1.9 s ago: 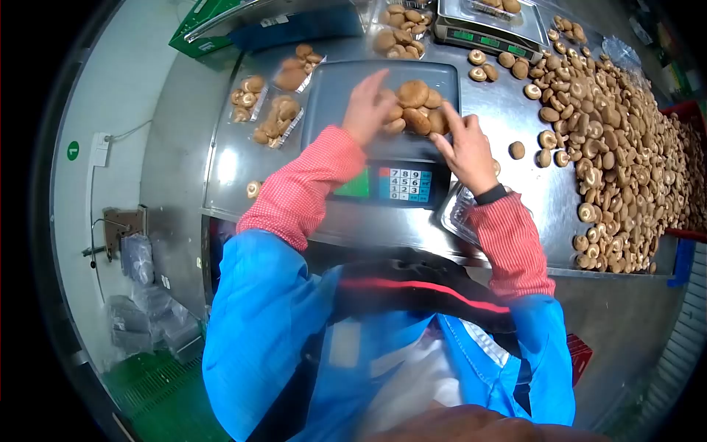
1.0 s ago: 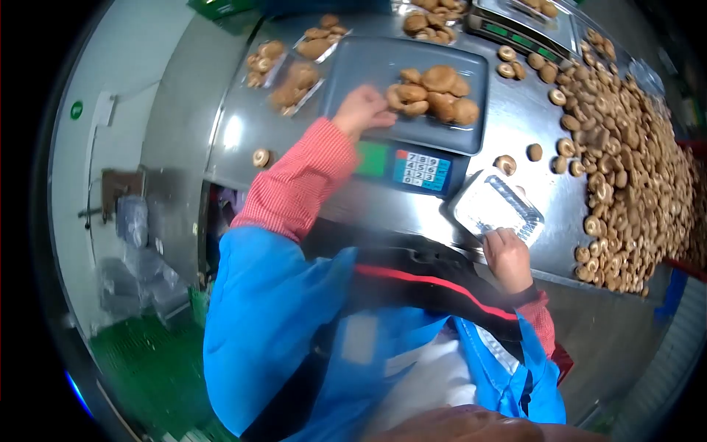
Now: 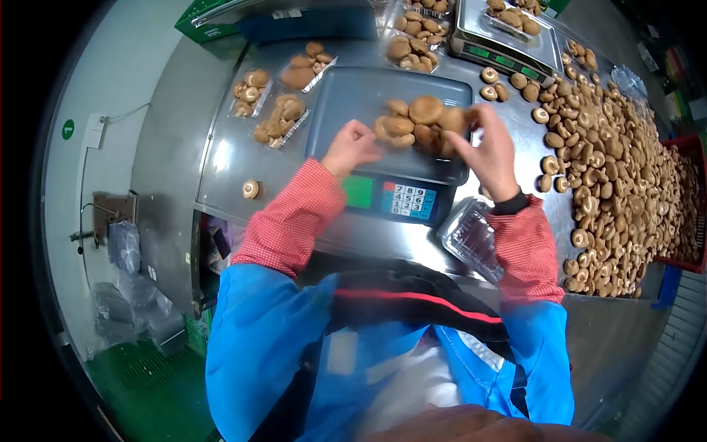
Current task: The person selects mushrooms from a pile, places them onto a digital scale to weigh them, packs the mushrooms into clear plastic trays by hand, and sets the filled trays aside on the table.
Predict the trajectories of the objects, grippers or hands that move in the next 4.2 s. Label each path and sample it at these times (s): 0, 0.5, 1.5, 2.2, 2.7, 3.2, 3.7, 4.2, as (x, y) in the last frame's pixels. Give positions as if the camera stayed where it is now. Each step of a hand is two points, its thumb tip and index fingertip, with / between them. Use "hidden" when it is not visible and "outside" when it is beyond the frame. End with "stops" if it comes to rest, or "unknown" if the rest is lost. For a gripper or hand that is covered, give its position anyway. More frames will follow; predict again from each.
clear plastic mushroom tray: (422, 125) (411, 125) (215, 95) (224, 94) stops
clear plastic mushroom tray: hidden hidden (486, 238) (513, 217) (538, 260) (572, 219) (560, 171) (566, 200)
left hand: (374, 133)/(370, 135) (371, 134)/(365, 134) (221, 112)/(221, 111) (448, 92)/(457, 122) (556, 225)/(565, 215) (507, 104)/(494, 69) (544, 160)/(559, 126) (560, 216)/(583, 191)
right hand: (451, 135)/(468, 117) (449, 142)/(450, 129) (466, 267)/(467, 264) (522, 233)/(527, 236) (566, 256)/(562, 237) (581, 217)/(590, 224) (579, 169)/(583, 174) (579, 214)/(573, 205)

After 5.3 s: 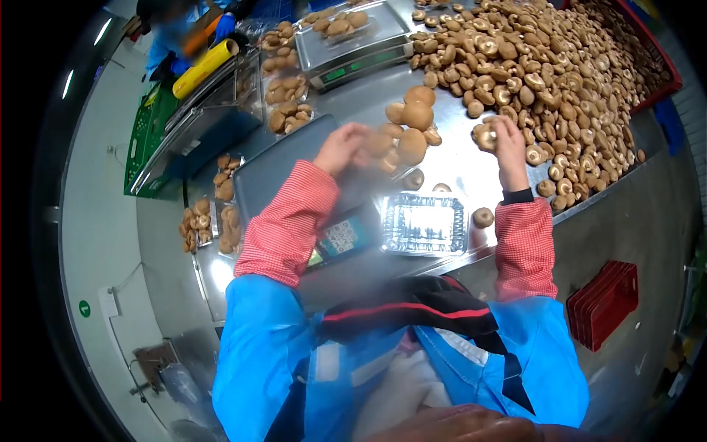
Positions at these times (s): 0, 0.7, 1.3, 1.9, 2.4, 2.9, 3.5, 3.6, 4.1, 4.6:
clear plastic mushroom tray: (403, 130) (294, 176) (262, 186) (292, 173) (365, 121) (365, 121) (365, 121) (365, 121) (365, 121) (368, 128)
digital scale with keypad: (304, 193) (304, 193) (304, 193) (304, 193) (308, 195) (313, 204) (350, 171) (360, 165) (368, 151) (368, 151)
stack of empty clear plastic trays: (424, 224) (424, 224) (424, 224) (424, 224) (424, 224) (424, 224) (461, 216) (466, 212) (487, 210) (480, 211)
brown mushroom: (484, 136) (343, 146) hidden hidden hidden hidden hidden hidden hidden hidden
brown mushroom: hidden hidden (393, 133) (299, 163) (385, 103) (385, 103) (385, 103) (385, 103) (385, 103) (389, 121)
left hand: (364, 136)/(369, 132) (277, 173)/(284, 168) (283, 182)/(259, 154) (321, 183)/(302, 141) (245, 194)/(220, 184) (242, 216)/(240, 214) (282, 172)/(281, 176) (293, 169)/(292, 172) (323, 170)/(328, 171) (347, 152)/(344, 153)
right hand: (494, 120)/(485, 119) (339, 148)/(343, 139) (414, 123)/(417, 120) (338, 159)/(336, 139) (370, 146)/(360, 109) (430, 183)/(416, 167) (462, 179)/(469, 172) (466, 224)/(475, 209) (482, 241)/(486, 240) (497, 223)/(497, 219)

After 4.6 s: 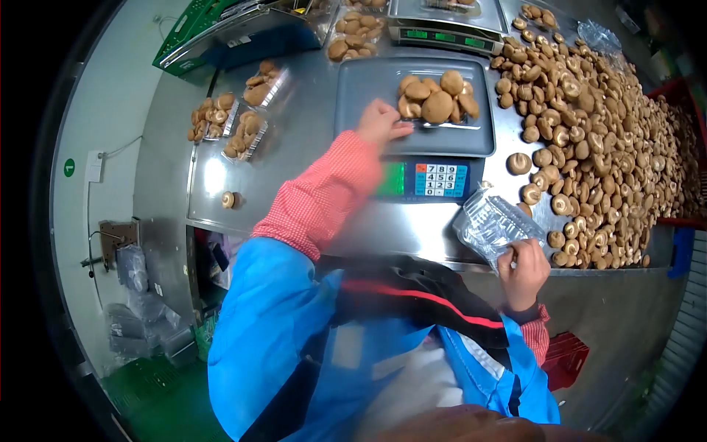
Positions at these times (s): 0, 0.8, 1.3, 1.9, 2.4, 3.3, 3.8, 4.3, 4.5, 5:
clear plastic mushroom tray: (436, 99) (302, 92) stops
clear plastic mushroom tray: (499, 230) (484, 218) (457, 227) (552, 305) (567, 300) (568, 213) (572, 221) (558, 189) (551, 168) (431, 117)
left hand: (399, 111)/(395, 110) (285, 109)/(292, 111) (430, 186)/(442, 180) (561, 248)/(585, 238) (563, 262)/(578, 271) (547, 197)/(563, 161) (573, 214)/(587, 179) (539, 166)/(544, 161) (512, 148)/(518, 142) (406, 85)/(414, 81)
right hand: (510, 250)/(513, 247) (511, 243)/(510, 240) (443, 254)/(445, 247) (567, 321)/(573, 309) (573, 310)/(580, 308) (582, 220)/(589, 226) (579, 229)/(579, 221) (589, 207)/(575, 197) (576, 187)/(562, 178) (523, 171)/(520, 162)

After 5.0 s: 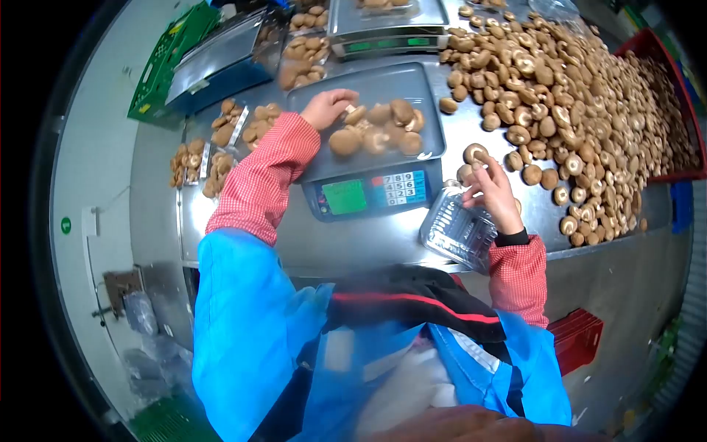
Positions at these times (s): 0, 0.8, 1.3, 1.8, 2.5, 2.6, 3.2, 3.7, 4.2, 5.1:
clear plastic mushroom tray: (378, 129) (388, 128) (388, 128) (388, 128) (388, 128) (388, 128) (277, 58) (302, 76) stops
clear plastic mushroom tray: hidden hidden hidden hidden hidden (465, 226) (455, 223) (445, 219) (492, 187) (548, 187)
brown mushroom: (449, 105) (449, 105) (452, 123) (454, 114) (396, 143) (396, 143) hidden hidden hidden hidden
left hand: (348, 103)/(357, 96) (341, 131)/(343, 119) (389, 112)/(380, 83) (367, 106)/(365, 75) (339, 143)/(336, 133) (349, 151)/(347, 145) (251, 92)/(249, 96) (253, 54)/(258, 54) (474, 185)/(491, 162) (527, 142)/(503, 101)
right hand: (476, 165)/(475, 155) (461, 161)/(458, 154) (464, 127)/(459, 117) (454, 122)/(452, 107) (464, 216)/(469, 210) (456, 255)/(460, 250) (459, 258)/(461, 262) (473, 238)/(473, 233) (498, 229)/(537, 201) (563, 185)/(575, 191)

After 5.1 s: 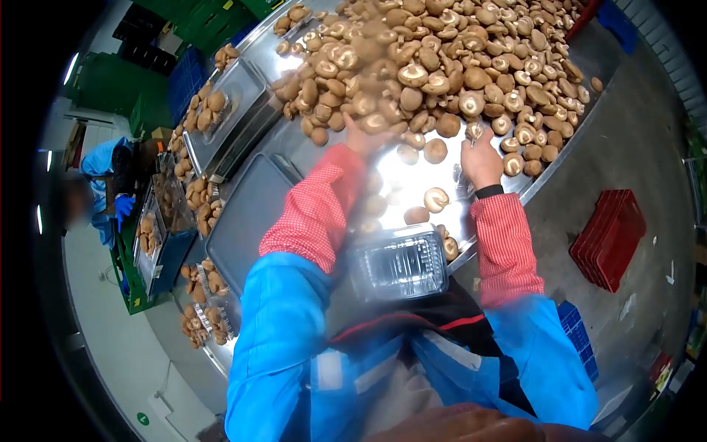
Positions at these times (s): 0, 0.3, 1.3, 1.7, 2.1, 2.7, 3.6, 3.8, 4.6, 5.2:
clear plastic mushroom tray: (455, 152) (454, 148) (394, 161) (279, 216) (271, 235) (280, 226) (280, 226) (279, 227) (186, 244) (152, 233)
clear plastic mushroom tray: hidden hidden hidden hidden hidden hidden (382, 272) (382, 273) (378, 273) (348, 291)
brown mushroom: hidden hidden hidden (433, 182) (302, 217) (305, 214) (305, 214) (304, 214) hidden hidden
brown mushroom: hidden hidden hidden hidden hidden (333, 161) (275, 219) (274, 219) (180, 242) hidden
left hand: (397, 134)/(354, 111) (434, 163)/(429, 129) (344, 182)/(349, 172) (249, 225)/(253, 212) (248, 240)/(236, 223) (239, 251)/(232, 240) (255, 272)/(255, 264) (263, 265)/(263, 260) (195, 276)/(196, 275) (163, 243)/(164, 248)
right hand: (467, 140)/(488, 130) (468, 138)/(485, 124) (443, 158)/(442, 146) (422, 199)/(425, 173) (296, 242)/(273, 216) (315, 189)/(312, 164) (398, 303)/(402, 298) (400, 304)/(406, 306) (399, 302)/(403, 303) (380, 307)/(370, 307)

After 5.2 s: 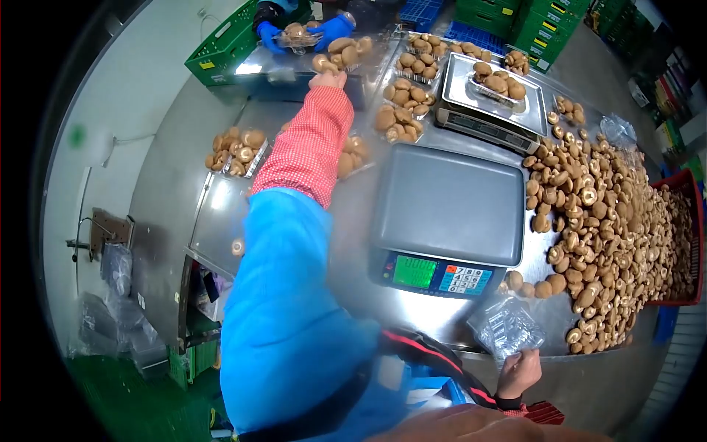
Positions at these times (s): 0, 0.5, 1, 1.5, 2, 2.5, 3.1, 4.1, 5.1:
clear plastic mushroom tray: (507, 326) (541, 299) (550, 350) (577, 330) (577, 309) (578, 319) (555, 262) (481, 223) (481, 220)
left hand: (343, 76)/(331, 78) (551, 271)/(542, 263) (577, 312)/(581, 299) (572, 266)/(569, 226) (564, 302)/(580, 272) (581, 330)/(599, 310) (544, 256)/(545, 249) (454, 241)/(467, 211) (475, 238)/(478, 199)
right hand: (520, 353)/(522, 350) (525, 324)/(535, 319) (566, 349)/(566, 335) (578, 337)/(582, 341) (580, 316)/(586, 319) (572, 327)/(568, 316) (577, 316)/(576, 305) (487, 247)/(506, 226) (491, 243)/(499, 224)

